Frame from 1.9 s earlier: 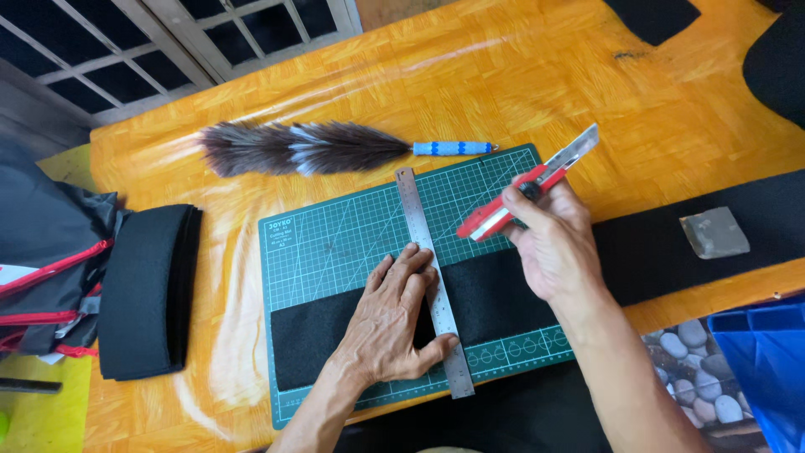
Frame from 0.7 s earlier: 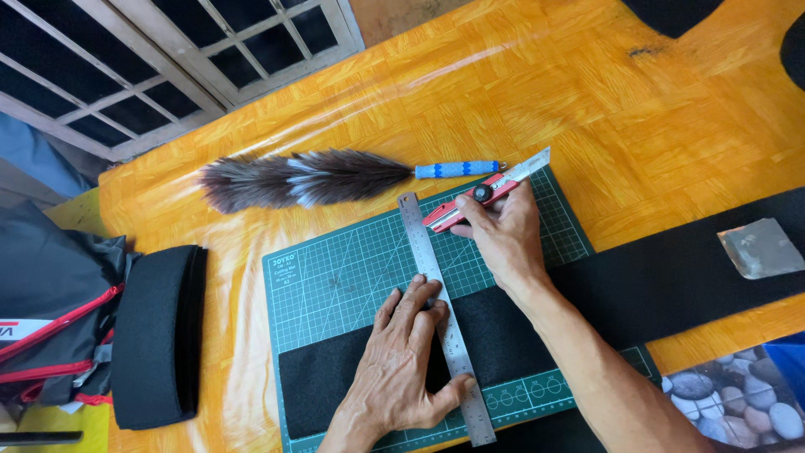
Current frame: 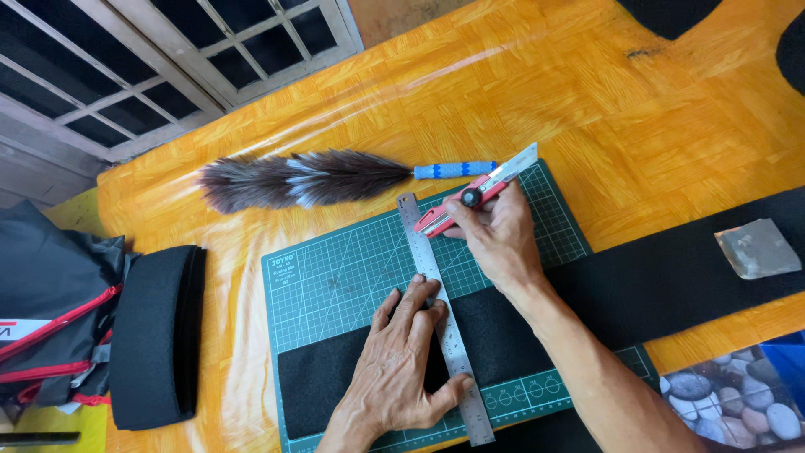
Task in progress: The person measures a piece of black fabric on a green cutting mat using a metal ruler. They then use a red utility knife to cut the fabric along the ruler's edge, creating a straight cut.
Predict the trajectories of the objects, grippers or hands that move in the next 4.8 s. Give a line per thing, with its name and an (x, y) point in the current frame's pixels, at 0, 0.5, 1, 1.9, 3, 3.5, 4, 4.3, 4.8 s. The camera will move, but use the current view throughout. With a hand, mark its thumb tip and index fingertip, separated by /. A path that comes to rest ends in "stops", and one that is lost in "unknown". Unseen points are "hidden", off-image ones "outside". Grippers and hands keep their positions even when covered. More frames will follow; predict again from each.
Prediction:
red utility knife: (477, 193) (423, 229) (432, 220) (433, 220) (534, 425) (523, 425) stops
right hand: (448, 205)/(471, 190) (436, 257)/(429, 235) (439, 245)/(437, 231) (439, 245)/(439, 232) outside/(513, 394) (483, 443)/(509, 398) stops

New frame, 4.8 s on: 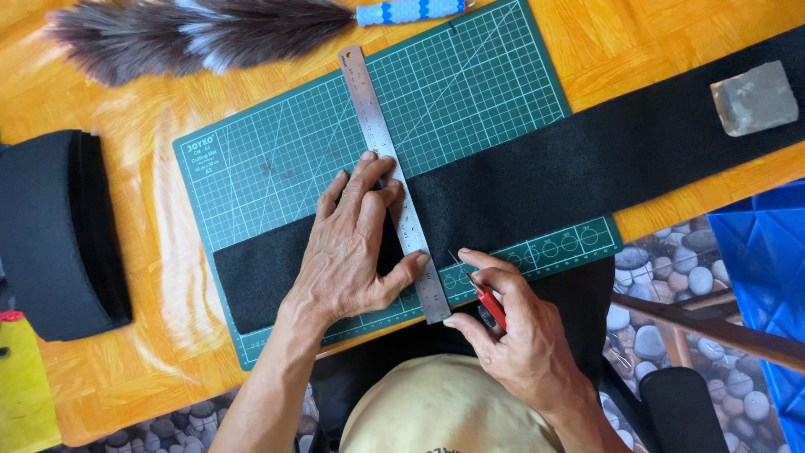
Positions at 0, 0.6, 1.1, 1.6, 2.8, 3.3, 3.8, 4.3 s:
red utility knife: (487, 299) (485, 299) (483, 299) (480, 312) (451, 314) stops
metal ruler: (395, 185) (395, 184) (395, 184) (396, 191) (402, 199) (404, 198) (401, 202) (398, 196)
right hand: (447, 321)/(477, 277) (449, 319)/(477, 277) (450, 320)/(473, 276) (442, 327)/(470, 290) (439, 319)/(447, 307) stops

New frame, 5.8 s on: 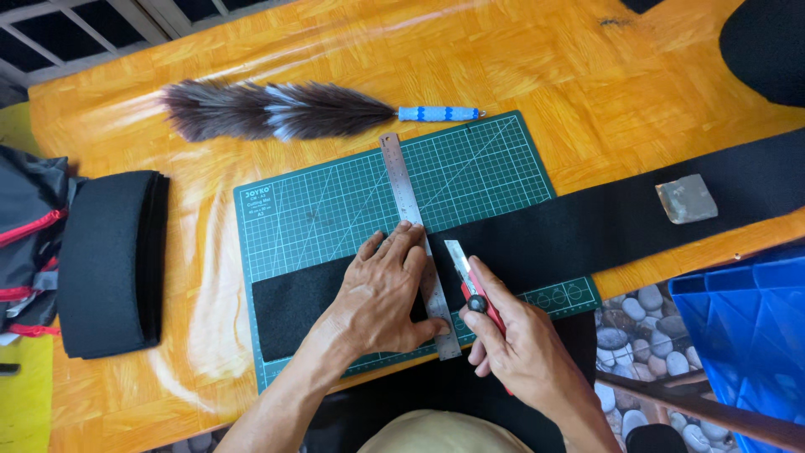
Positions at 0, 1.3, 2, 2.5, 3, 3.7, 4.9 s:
red utility knife: (475, 294) (437, 278) (439, 295) (444, 310) (452, 330) (463, 351) (500, 338)
left hand: (441, 334)/(420, 256) (435, 326)/(425, 259) (439, 327)/(421, 259) (435, 328)/(421, 259) (437, 329)/(422, 265) (440, 331)/(424, 261) (443, 316)/(422, 260)
right hand: (467, 318)/(468, 258) (447, 315)/(439, 248) (447, 325)/(442, 265) (445, 335)/(444, 281) (450, 363)/(450, 300) (459, 393)/(461, 328) (496, 367)/(506, 304)

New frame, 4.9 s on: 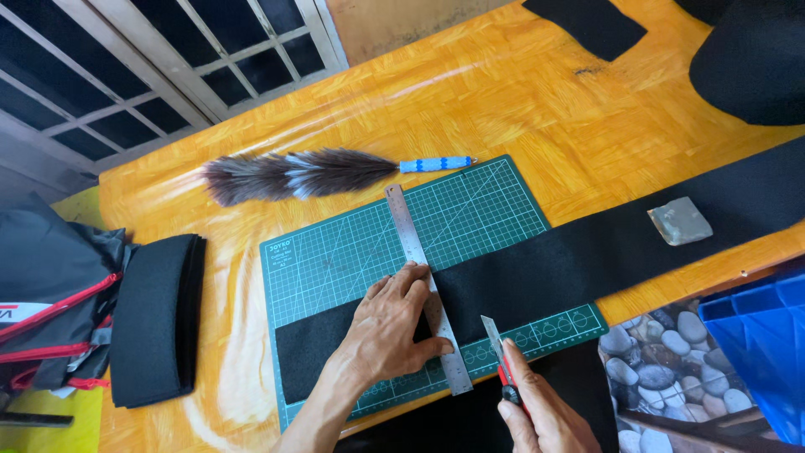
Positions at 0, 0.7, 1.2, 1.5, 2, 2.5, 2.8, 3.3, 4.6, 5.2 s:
red utility knife: (506, 371) (475, 331) (451, 310) (442, 310) (439, 320) (446, 338) (451, 351) (461, 370) (472, 391) (488, 379)
right hand: (505, 401)/(509, 337) (472, 358)/(473, 301) (447, 328)/(447, 279) (441, 334)/(443, 280) (447, 342)/(441, 286) (447, 357)/(446, 308) (454, 376)/(454, 321) (463, 398)/(460, 340) (481, 438)/(471, 365) (489, 425)/(487, 352)

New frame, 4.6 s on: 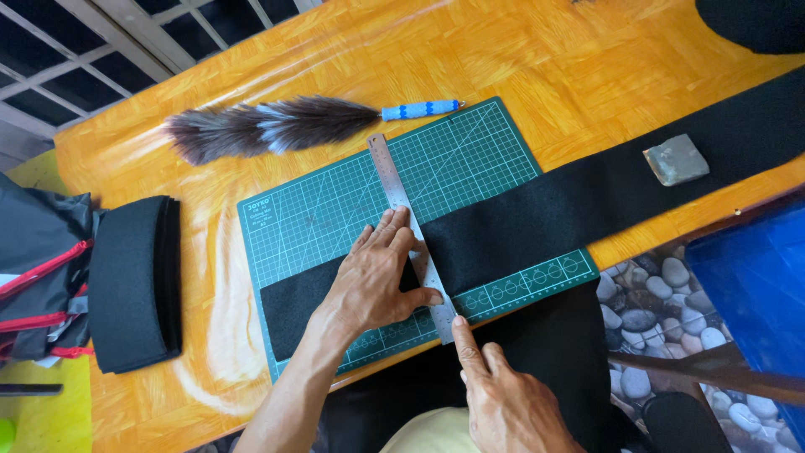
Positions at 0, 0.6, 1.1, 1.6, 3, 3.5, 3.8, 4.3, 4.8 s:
red utility knife: (460, 342) (477, 331) (470, 283) (438, 269) (435, 290) (440, 306) (445, 316) (456, 334) (461, 342)
right hand: (470, 387)/(459, 318) (478, 374)/(475, 305) (465, 311)/(464, 252) (433, 286)/(434, 234) (440, 314)/(433, 261) (447, 332)/(440, 276) (449, 342)/(445, 287) (459, 368)/(453, 307) (464, 381)/(459, 317)

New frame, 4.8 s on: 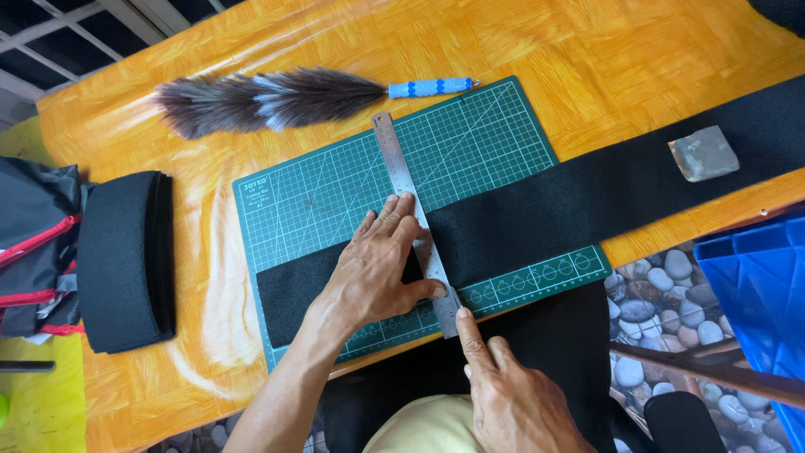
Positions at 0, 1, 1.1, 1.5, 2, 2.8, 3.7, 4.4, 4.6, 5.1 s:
red utility knife: (464, 336) (480, 125) (474, 112) (469, 115) (468, 120) (471, 118) (471, 119) (478, 237) (459, 265) (439, 261)
left hand: (440, 296)/(419, 241) (442, 298)/(421, 240) (440, 298)/(421, 242) (440, 297)/(420, 244) (442, 298)/(422, 245) (443, 297)/(423, 243) (442, 297)/(425, 243) (440, 299)/(415, 243) (439, 299)/(416, 223) (430, 293)/(416, 239)
right hand: (466, 376)/(463, 310) (462, 136)/(476, 116) (450, 118)/(475, 101) (447, 120)/(470, 97) (445, 121)/(465, 101) (448, 120)/(467, 100) (450, 118)/(467, 101) (462, 240)/(468, 184) (449, 275)/(449, 226) (431, 274)/(435, 221)

